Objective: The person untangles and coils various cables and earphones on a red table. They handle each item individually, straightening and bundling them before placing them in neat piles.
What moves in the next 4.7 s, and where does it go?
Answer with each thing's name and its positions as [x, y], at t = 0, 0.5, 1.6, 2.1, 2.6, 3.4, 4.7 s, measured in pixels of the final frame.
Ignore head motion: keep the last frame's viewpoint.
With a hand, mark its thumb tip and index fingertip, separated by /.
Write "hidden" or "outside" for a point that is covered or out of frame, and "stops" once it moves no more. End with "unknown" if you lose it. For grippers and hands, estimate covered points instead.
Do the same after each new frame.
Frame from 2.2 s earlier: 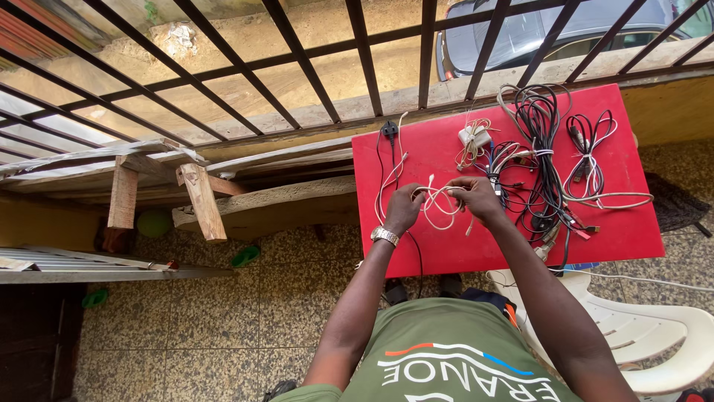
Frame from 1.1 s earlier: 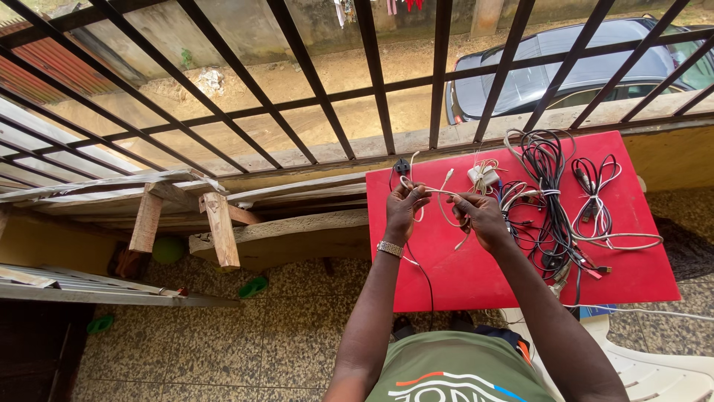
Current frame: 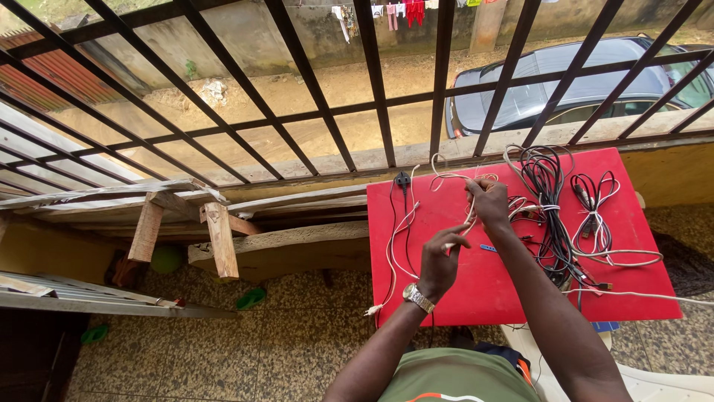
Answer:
white USB cable: [466, 195] [445, 196] [421, 197] [424, 192] [432, 193] [479, 159] [419, 240]
left hand: [461, 242]/[467, 241] [429, 206]/[437, 202] [427, 190]/[421, 188] [434, 195]/[435, 181] [442, 196]/[455, 191] [364, 157]/[363, 163] [424, 166]/[420, 140]
right hand: [468, 180]/[465, 191] [456, 187]/[452, 196] [441, 230]/[438, 236] [457, 213]/[468, 199] [445, 210]/[449, 200] [589, 194]/[581, 192] [458, 332]/[454, 330]

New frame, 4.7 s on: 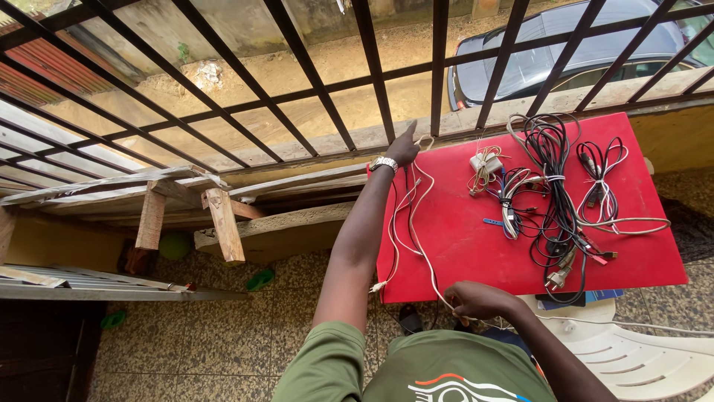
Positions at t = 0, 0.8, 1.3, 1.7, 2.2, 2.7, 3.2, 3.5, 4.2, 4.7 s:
white USB cable: [415, 223] [396, 212] [408, 202] [411, 199] [409, 201] [411, 199] [431, 200] [433, 189] [473, 166] [487, 174]
white cable with plug: [393, 223] [393, 223] [381, 222] [379, 217] [372, 216] [379, 202] [403, 197] [412, 185] [432, 167] [448, 182]
left hand: [419, 146]/[414, 118] [410, 257]/[407, 250] [403, 271]/[402, 267] [377, 278]/[377, 274] [370, 278]/[372, 275] [369, 241]/[369, 239] [382, 212]/[380, 208] [405, 213]/[399, 189] [413, 218]/[413, 212] [398, 234]/[378, 226]
right hand: [457, 314]/[453, 312] [415, 278]/[417, 282] [419, 171]/[426, 175] [409, 156]/[417, 155] [405, 154]/[408, 150] [410, 154]/[413, 149] [421, 144]/[421, 147] [424, 124]/[425, 133] [456, 65]/[453, 82] [479, 51]/[475, 70]

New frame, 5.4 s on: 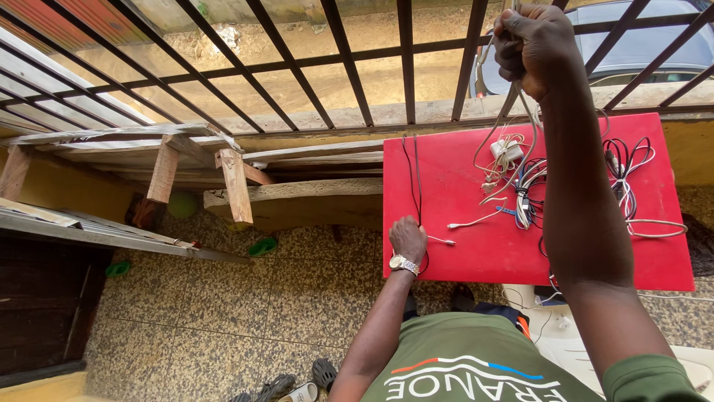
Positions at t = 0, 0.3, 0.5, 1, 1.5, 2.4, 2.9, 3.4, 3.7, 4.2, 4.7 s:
white USB cable: [527, 140] [512, 120] [508, 119] [506, 120] [481, 138] [451, 129] [443, 130] [428, 132] [433, 115] [402, 123] [351, 131]
white cable with plug: [482, 151] [479, 148] [475, 147] [477, 150] [464, 156] [468, 161] [449, 162] [434, 164] [445, 163] [415, 143] [361, 141]
left hand: [421, 225]/[414, 225] [420, 241]/[419, 244] [425, 260]/[422, 262] [434, 241]/[415, 244] [413, 108]/[439, 109] [420, 94]/[426, 78] [427, 66]/[434, 67] [406, 32]/[423, 52] [397, 33]/[416, 42] [333, 25]/[349, 32] outside
right hand: [509, 8]/[504, 30] [480, 22]/[479, 46] [477, 22]/[475, 45] [468, 34]/[467, 55] [434, 65]/[433, 83] [430, 71]/[423, 79] [432, 64]/[427, 79] [431, 69]/[426, 93] [437, 94]/[431, 117] [419, 148]/[429, 166] [429, 217]/[437, 232]

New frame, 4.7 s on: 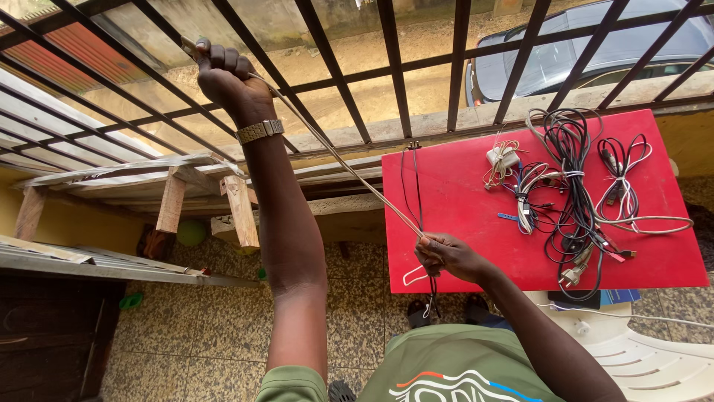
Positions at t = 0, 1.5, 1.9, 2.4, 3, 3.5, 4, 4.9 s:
white USB cable: [340, 162] [330, 172] [311, 221] [353, 212] [374, 213] [382, 223] [406, 222] [342, 214]
white cable with plug: [351, 171] [324, 174] [323, 246] [353, 220] [374, 218] [379, 223] [402, 226] [346, 220]
thin black cable: [413, 218] [413, 218] [401, 210] [386, 209] [375, 202] [386, 238] [416, 256] [339, 228]
left hand: [198, 49]/[208, 45] [297, 82]/[314, 88] [284, 163]/[303, 168] [333, 168]/[351, 161] [340, 150]/[359, 159] [358, 144]/[374, 160] [405, 158]/[420, 154] [235, 140]/[248, 135]
right hand: [425, 239]/[433, 254] [437, 231]/[439, 234] [390, 158]/[396, 158] [377, 165]/[372, 157] [387, 212]/[384, 205] [391, 195]/[394, 184] [406, 176]/[403, 194] [398, 261]/[412, 274]

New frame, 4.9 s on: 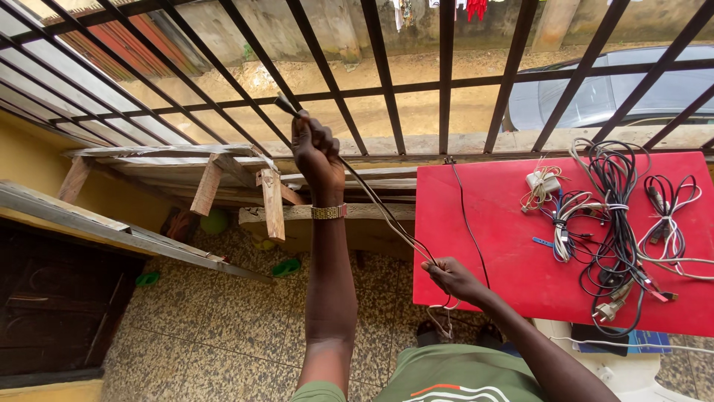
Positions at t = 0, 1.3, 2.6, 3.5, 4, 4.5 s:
white USB cable: [382, 208] [423, 213] [448, 237] [442, 254] [454, 248] [453, 231]
white cable with plug: [384, 214] [423, 218] [450, 247] [442, 254] [454, 248] [453, 231]
thin black cable: [390, 214] [431, 229] [450, 242] [453, 253] [456, 248] [455, 230]
left hand: [298, 122]/[311, 120] [409, 144]/[423, 152] [443, 237]/[439, 251] [452, 255]/[419, 266] [454, 252]/[448, 256] [452, 240]/[445, 238]
right hand: [425, 264]/[437, 278] [423, 194]/[412, 206] [438, 265]/[440, 270] [478, 267]/[448, 236] [461, 249]/[471, 253] [463, 230]/[474, 230]

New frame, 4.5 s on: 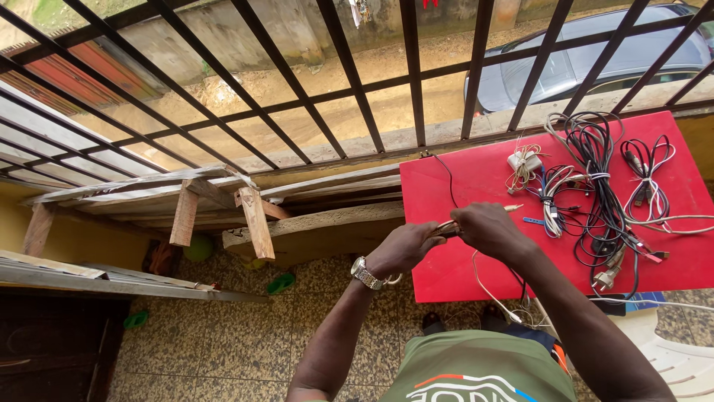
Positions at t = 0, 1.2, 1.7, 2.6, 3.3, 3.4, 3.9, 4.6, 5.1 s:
white USB cable: [444, 230] [416, 199] [431, 214] [364, 197] [453, 258] [452, 262] [416, 251] [413, 258] [434, 249]
white cable with plug: [444, 230] [416, 199] [431, 214] [369, 201] [453, 258] [452, 262] [413, 255] [409, 263] [434, 249]
thin black cable: [446, 229] [413, 201] [429, 214] [375, 205] [453, 264] [452, 265] [427, 243] [427, 250] [435, 247]
left hand: [444, 240]/[437, 238] [406, 188]/[424, 187] [429, 217]/[452, 216] [345, 169]/[357, 179] [471, 250]/[465, 259] [467, 252]/[467, 263] [437, 245]/[428, 255] [439, 256]/[436, 261] [443, 257]/[430, 257]
right hand: [453, 227]/[464, 226] [423, 230]/[424, 195] [433, 232]/[432, 227] [461, 264]/[459, 261] [454, 246]/[461, 254] [453, 242]/[464, 252] [468, 234]/[461, 225] [443, 250]/[444, 251] [447, 236]/[455, 236]

